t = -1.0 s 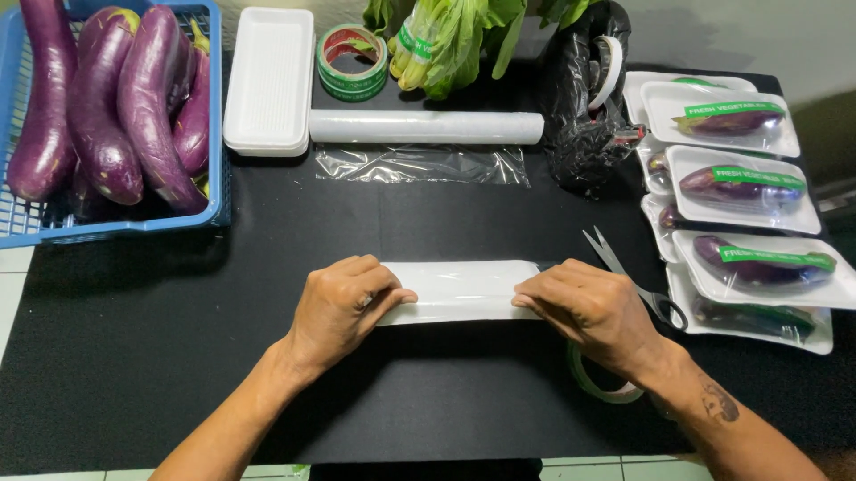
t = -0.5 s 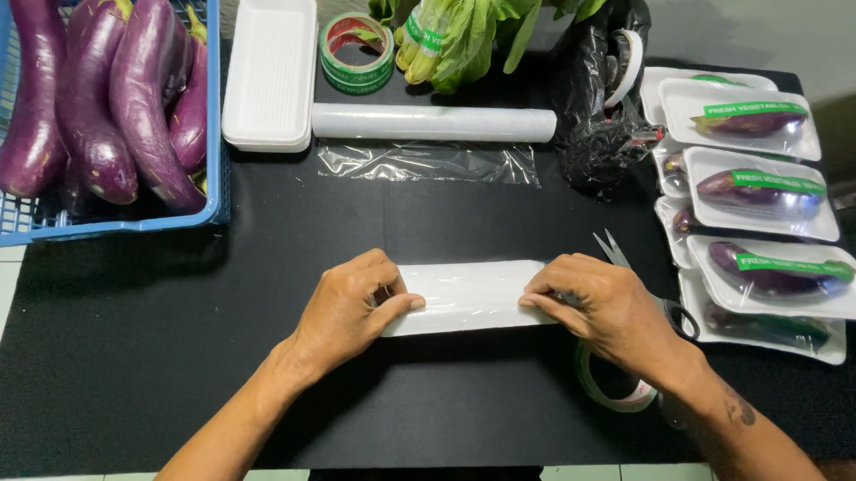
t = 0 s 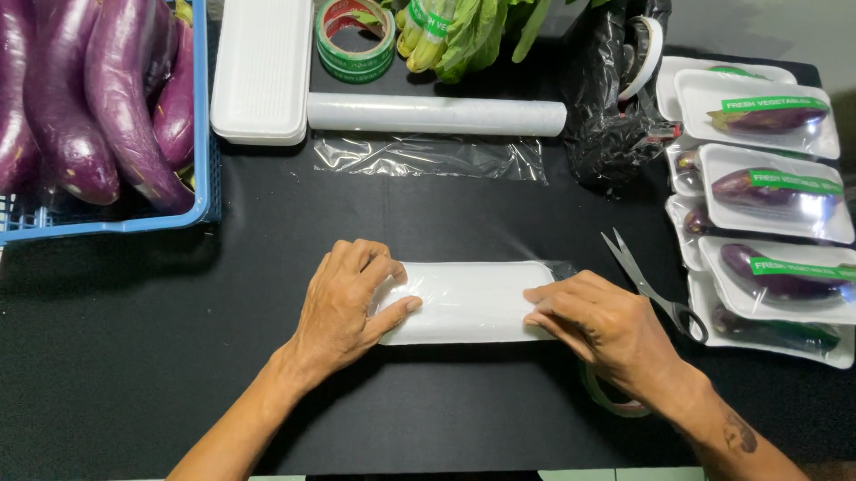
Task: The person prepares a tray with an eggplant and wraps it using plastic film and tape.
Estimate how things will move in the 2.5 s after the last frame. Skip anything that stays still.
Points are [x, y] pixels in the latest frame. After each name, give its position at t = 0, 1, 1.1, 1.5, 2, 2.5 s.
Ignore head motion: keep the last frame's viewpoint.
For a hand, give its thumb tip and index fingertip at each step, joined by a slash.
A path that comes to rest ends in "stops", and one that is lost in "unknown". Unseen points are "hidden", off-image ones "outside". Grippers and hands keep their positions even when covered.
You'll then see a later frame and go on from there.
left hand: [416, 298]/[400, 279] [473, 314]/[458, 302] [474, 309]/[457, 298] [469, 292]/[453, 290] [470, 296]/[457, 289] [470, 277]/[471, 274]
right hand: [532, 322]/[532, 304] [528, 316]/[540, 323] stops

